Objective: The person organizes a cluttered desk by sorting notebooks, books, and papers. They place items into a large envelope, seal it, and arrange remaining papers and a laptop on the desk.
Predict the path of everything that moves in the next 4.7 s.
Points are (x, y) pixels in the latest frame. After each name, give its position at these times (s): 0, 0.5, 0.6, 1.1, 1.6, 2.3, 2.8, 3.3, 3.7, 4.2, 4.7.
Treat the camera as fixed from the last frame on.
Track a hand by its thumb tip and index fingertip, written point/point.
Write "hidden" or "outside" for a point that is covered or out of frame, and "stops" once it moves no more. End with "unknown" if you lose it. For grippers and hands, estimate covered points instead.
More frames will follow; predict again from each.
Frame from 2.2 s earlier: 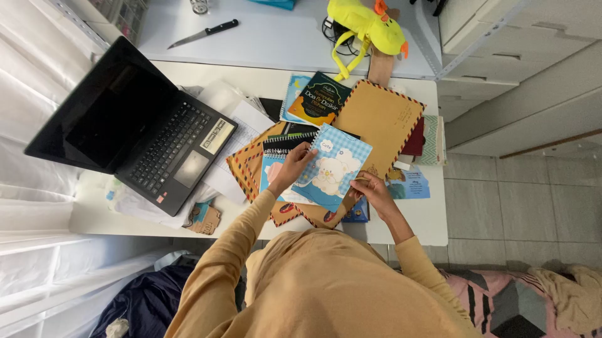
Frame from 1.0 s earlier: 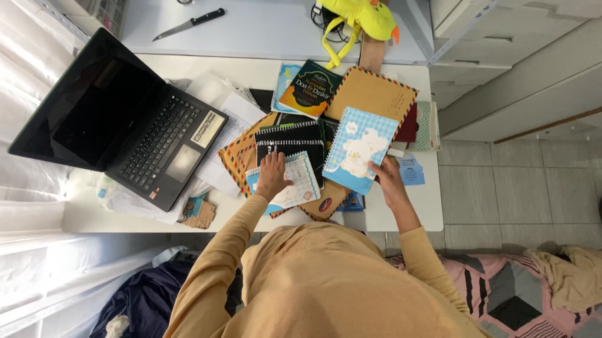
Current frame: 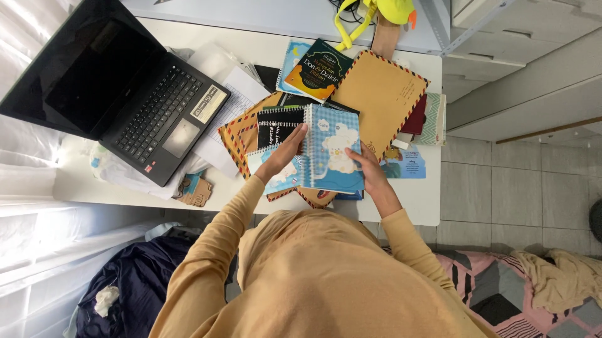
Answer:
blue gingham spiral notebook: (336, 149) (378, 144) (369, 147) (339, 141) (335, 141) (316, 142) (363, 158) (415, 187) (413, 193) (425, 190) (425, 190)
blue and pink spiral notebook: (308, 150) (341, 152) (332, 155) hidden hidden hidden hidden hidden hidden hidden hidden
blue Happy spiral notebook: (277, 169) (290, 170) (289, 170) (308, 126) hidden hidden hidden hidden hidden hidden hidden
black spiral notebook with white writing: (279, 134) (279, 134) (279, 134) (279, 134) (279, 134) (279, 134) (279, 134) (279, 134) (279, 134) (279, 134) (303, 158)
left hand: (313, 125)/(307, 123) (284, 167)/(275, 153) (286, 156)/(277, 156) (310, 134)/(295, 128) (317, 146)/(307, 131) (303, 144)/(305, 146) (355, 172)/(353, 156) (410, 209)/(387, 184) (393, 212)/(380, 192) (336, 203)/(336, 192) (292, 173)/(284, 158)
right hand: (347, 150)/(351, 136) (389, 148)/(389, 142) (379, 150)/(375, 146) (349, 139)/(361, 126) (342, 147)/(353, 127) (330, 168)/(334, 147) (373, 172)/(378, 161) (428, 199)/(437, 191) (422, 203)/(432, 198) (402, 183)/(408, 169) (340, 170)/(337, 166)

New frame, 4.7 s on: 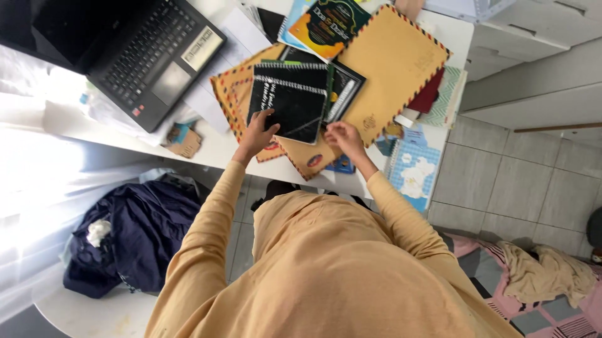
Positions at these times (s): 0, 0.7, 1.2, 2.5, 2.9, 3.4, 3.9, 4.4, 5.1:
black spiral notebook with white writing: (289, 110) (290, 77) (324, 72) (324, 97) (338, 104) (327, 104) (256, 77) (251, 79) (256, 73)
plain black spiral notebook: (292, 74) (292, 74) (292, 74) (293, 82) (342, 95) (336, 93) hidden hidden hidden
black Asy-Syafi'i book: (342, 89) (342, 89) (342, 89) (342, 89) (342, 89) (342, 89) (345, 82) (340, 70) (378, 93)
left hand: (280, 126)/(274, 110) (275, 78)/(265, 39) (302, 57)/(301, 56) (284, 93)/(288, 85) (307, 106)/(302, 76) (302, 112)/(302, 102) (241, 70)/(241, 58) (235, 72)/(236, 63) (241, 66)/(242, 54)
right hand: (328, 130)/(326, 126) (311, 90)/(313, 93) (333, 91)/(343, 80) (340, 113)/(348, 104) (343, 116)/(362, 97) (338, 121)/(338, 104) (346, 103)/(348, 103) (338, 98)/(348, 94) (426, 70)/(423, 62)

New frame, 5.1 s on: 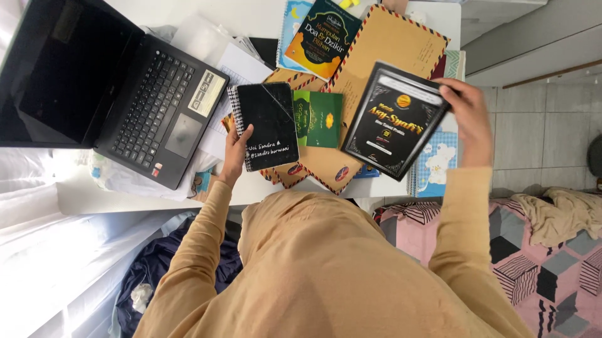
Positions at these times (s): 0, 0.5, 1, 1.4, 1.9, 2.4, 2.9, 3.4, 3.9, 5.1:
blue gingham spiral notebook: (437, 165) (437, 165) (437, 165) (437, 165) (433, 151) (430, 157) (449, 153) (417, 143) (405, 154) (456, 172)
black spiral notebook with white writing: (266, 126) (296, 118) (393, 120) (376, 117) (381, 127) (376, 139) (387, 140) (368, 144) (381, 140) (425, 192)
black Asy-Syafi'i book: (395, 121) (388, 113) (410, 77) (410, 81) (418, 88) (417, 101) (420, 100) (410, 99) (423, 114) (458, 135)
left hand: (251, 126)/(248, 111) (286, 115)/(282, 104) (366, 119)/(361, 100) (361, 120)/(348, 102) (373, 122)/(363, 107) (369, 134)/(360, 121) (387, 135)/(359, 125) (376, 139)/(362, 132) (410, 155)/(369, 140) (334, 149)/(340, 135)
right hand: (439, 90)/(433, 82) (354, 122)/(359, 108) (402, 141)/(418, 126) (388, 139)/(406, 120) (430, 148)/(452, 133) (444, 168)/(467, 173) (471, 171)/(468, 162) (444, 168)/(436, 161) (413, 177)/(421, 177) (423, 152)/(431, 133)

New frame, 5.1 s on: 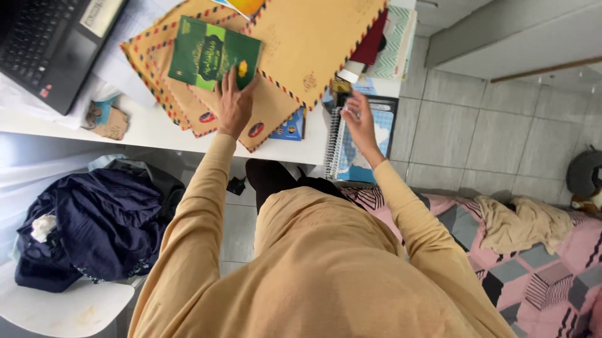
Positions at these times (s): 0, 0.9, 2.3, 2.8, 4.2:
green book: (214, 56) (186, 30) outside stops
brown airmail envelope with printed stamp: (318, 39) outside (245, 17) outside outside
left hand: (251, 94)/(257, 79) (204, 75)/(185, 71) (217, 50)/(217, 47) (182, 6)/(222, 9) (233, 43)/(215, 35)
right hand: (342, 111)/(353, 91) (318, 84)/(327, 80) (316, 103)/(325, 87) (321, 73)/(309, 56) (353, 74)/(351, 52)

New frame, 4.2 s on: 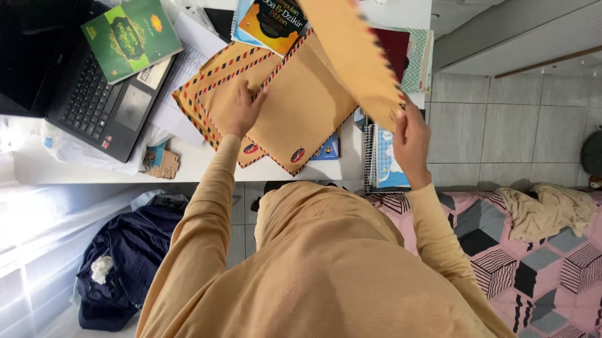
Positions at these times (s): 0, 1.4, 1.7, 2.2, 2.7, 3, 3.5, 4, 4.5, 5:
brown airmail envelope with printed stamp: (356, 54) (347, 86) (356, 82) (356, 82) (356, 82) (356, 82) (356, 82) hidden hidden hidden
brown airmail envelope with oval logo: (303, 105) (217, 76) (252, 83) (281, 102) (300, 99) (342, 87) (355, 99) (348, 87) (348, 94) (345, 83)
plain brown airmail envelope: hidden hidden hidden hidden (246, 93) (268, 99) (305, 82) hidden hidden hidden
left hand: (271, 88)/(249, 79) (189, 85)/(188, 78) (220, 97)/(215, 84) (238, 96)/(244, 102) (262, 117)/(266, 117) (271, 109)/(270, 102) (314, 102)/(316, 93) (316, 104)/(304, 89) (317, 102)/(304, 93) (320, 93)/(319, 78)
right hand: (402, 114)/(399, 94) (372, 125)/(380, 113) (346, 129)/(351, 114) (322, 136)/(331, 121) (335, 125)/(343, 111) (366, 118)/(374, 104) (389, 120)/(395, 109) (375, 105)/(381, 93) (381, 107)/(391, 98) (365, 104)/(378, 95)

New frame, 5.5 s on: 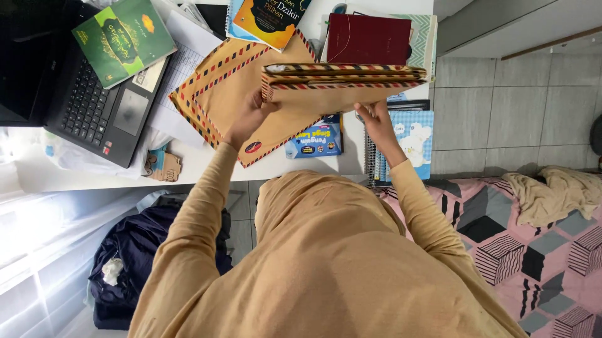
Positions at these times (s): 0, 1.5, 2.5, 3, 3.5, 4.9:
brown airmail envelope with oval logo: (340, 93) (387, 81) (384, 61) (363, 74) (378, 79) (378, 79)
brown airmail envelope with oval logo and string tie: (249, 99) (268, 93) (220, 91) (199, 99) (291, 87) (305, 105)
left hand: (284, 108)/(283, 92) (252, 68)/(242, 52) (198, 109)/(196, 104) (178, 112)/(170, 103) (253, 107)/(243, 88) (268, 127)/(271, 103)
right hand: (353, 105)/(365, 80) (397, 120)/(406, 102) (403, 93)/(421, 67) (386, 102)/(405, 82) (327, 122)/(331, 113) (283, 105)/(281, 93)

